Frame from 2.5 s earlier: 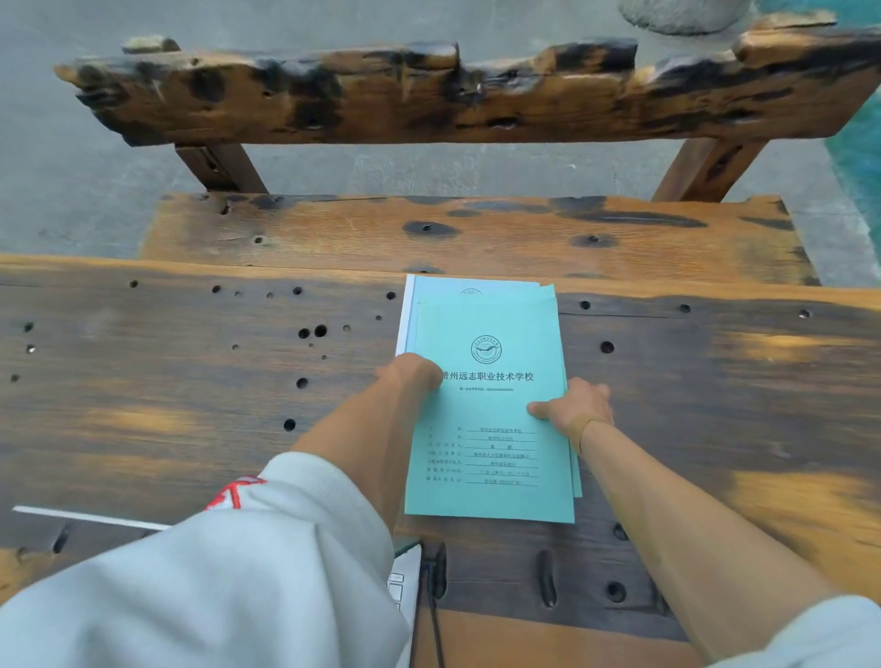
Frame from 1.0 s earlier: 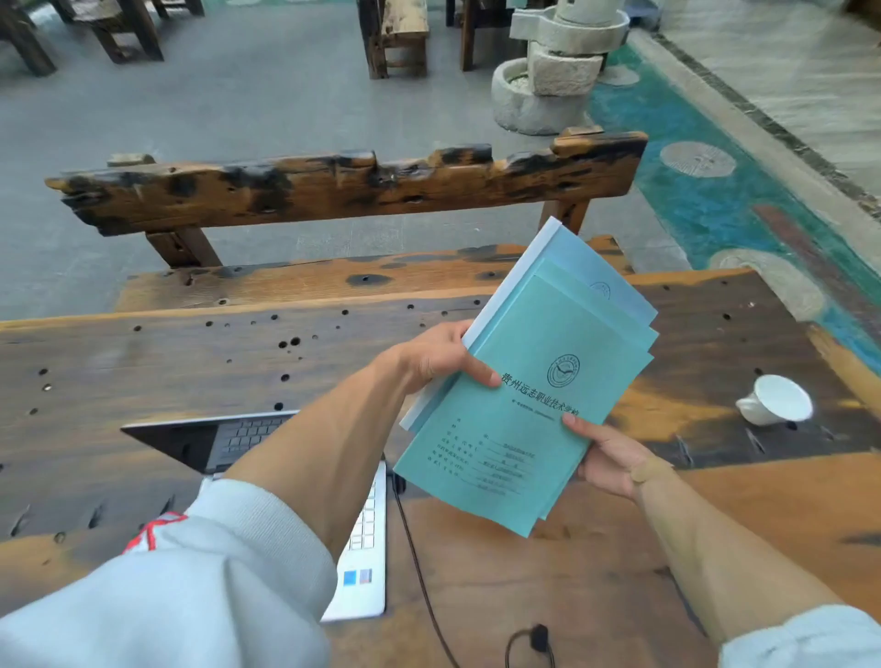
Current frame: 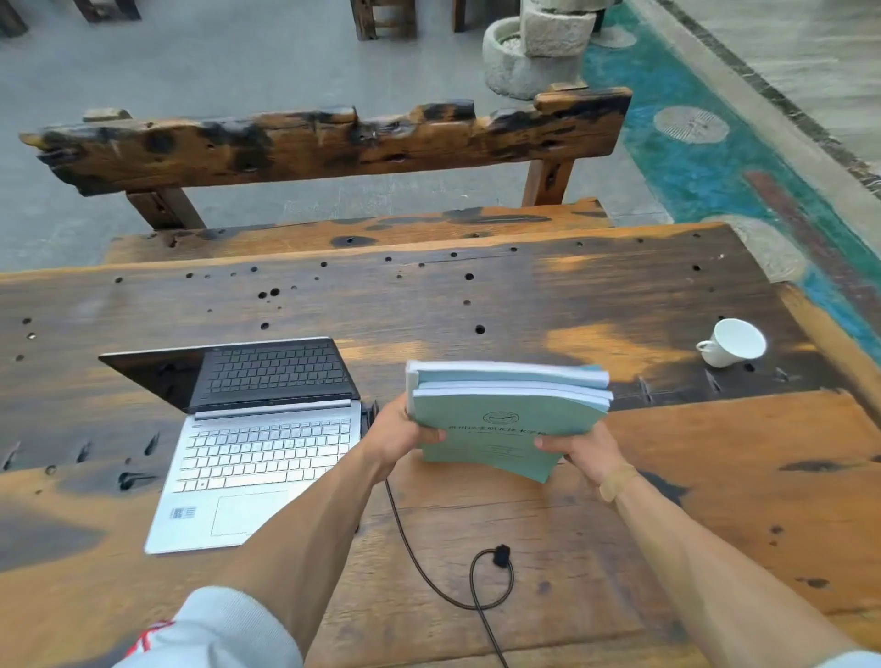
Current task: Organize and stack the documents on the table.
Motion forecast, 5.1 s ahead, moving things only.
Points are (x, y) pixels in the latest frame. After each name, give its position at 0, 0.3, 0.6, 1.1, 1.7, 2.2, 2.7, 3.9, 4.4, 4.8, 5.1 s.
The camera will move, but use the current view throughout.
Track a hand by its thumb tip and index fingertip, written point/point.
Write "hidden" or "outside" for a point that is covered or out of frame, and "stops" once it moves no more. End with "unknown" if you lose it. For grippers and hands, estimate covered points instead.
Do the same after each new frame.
stack of teal booklets: (502, 420) (502, 424) (504, 410) (502, 422) (508, 423) (504, 419) (503, 427) (360, 503) outside outside outside
left hand: (440, 443)/(447, 410) (446, 456)/(456, 411) (427, 441)/(461, 407) (426, 408)/(449, 391) (413, 458)/(453, 412) (438, 438)/(451, 405) (444, 454)/(451, 417) (289, 515)/(283, 495) outside outside outside
right hand: (535, 447)/(541, 419) (539, 460)/(537, 424) (552, 447)/(547, 418) (563, 452)/(555, 431) (550, 444)/(547, 421) (544, 446)/(544, 415) (560, 465)/(549, 438) (424, 489)/(411, 447) (163, 643)/(151, 593) outside outside

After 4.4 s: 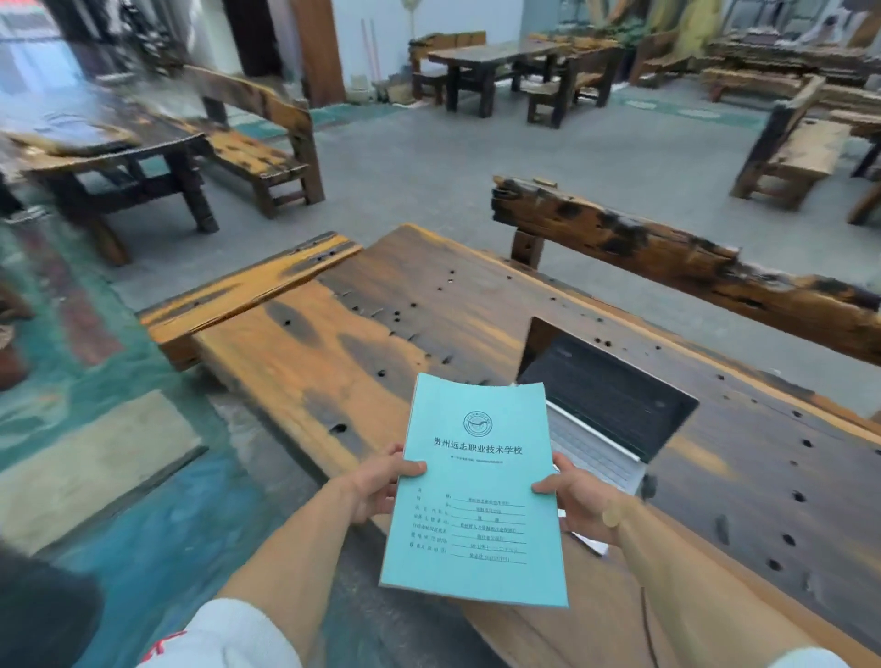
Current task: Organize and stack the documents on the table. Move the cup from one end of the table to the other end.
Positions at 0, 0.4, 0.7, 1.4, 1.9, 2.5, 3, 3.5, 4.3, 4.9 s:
stack of teal booklets: (476, 486) (301, 464) (244, 437) (254, 342) (261, 308) (261, 293) (271, 309) (275, 315) (266, 302) (245, 291)
left hand: (419, 474)/(416, 458) (253, 463)/(258, 449) (200, 440)/(203, 431) (218, 350)/(221, 342) (238, 312)/(245, 312) (257, 295)/(267, 294) (264, 305)/(264, 301) (265, 309)/(266, 306) (267, 302)/(271, 298) (301, 270)/(323, 258)
right hand: (527, 495)/(520, 463) (357, 462)/(358, 431) (298, 432)/(301, 405) (294, 342)/(298, 327) (299, 320)/(309, 307) (289, 317)/(306, 310) (290, 332)/(310, 332) (292, 337)/(315, 336) (288, 322)/(310, 320) (321, 302)/(357, 298)

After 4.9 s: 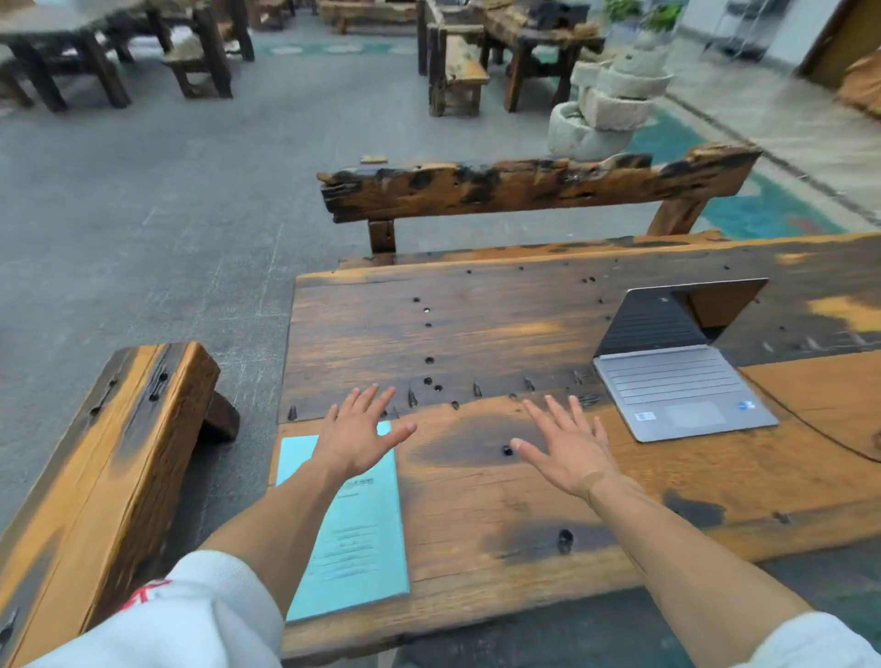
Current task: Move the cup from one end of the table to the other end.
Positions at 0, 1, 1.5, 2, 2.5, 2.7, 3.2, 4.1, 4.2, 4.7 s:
left hand: (414, 421)/(390, 384) outside outside outside outside outside outside outside outside outside
right hand: (515, 435)/(528, 395) outside outside outside outside outside outside outside outside outside

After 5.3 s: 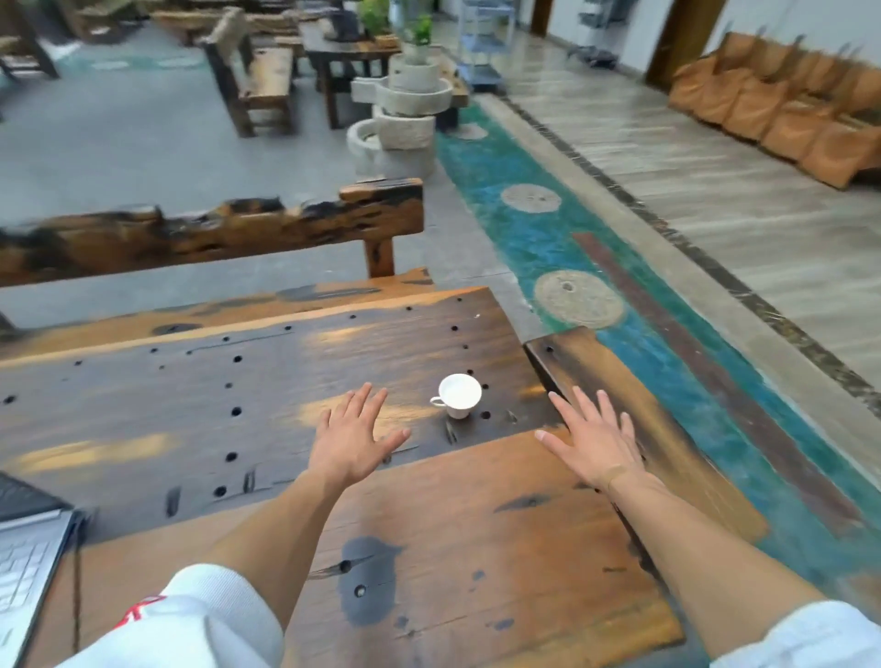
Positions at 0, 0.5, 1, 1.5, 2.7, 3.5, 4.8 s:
white cup: (458, 395) (458, 395) (458, 395) (460, 395) (509, 418) (637, 489) (643, 598)
left hand: (406, 425)/(383, 387) (422, 403)/(388, 381) (433, 415)/(411, 390) (438, 395)/(438, 397) (480, 431)/(478, 431) (601, 511)/(599, 509) (613, 611)/(610, 616)
right hand: (538, 426)/(552, 388) (518, 388)/(519, 356) (490, 399)/(490, 368) (469, 409)/(466, 377) (525, 450)/(515, 400) (673, 531)/(634, 467) (671, 642)/(637, 572)

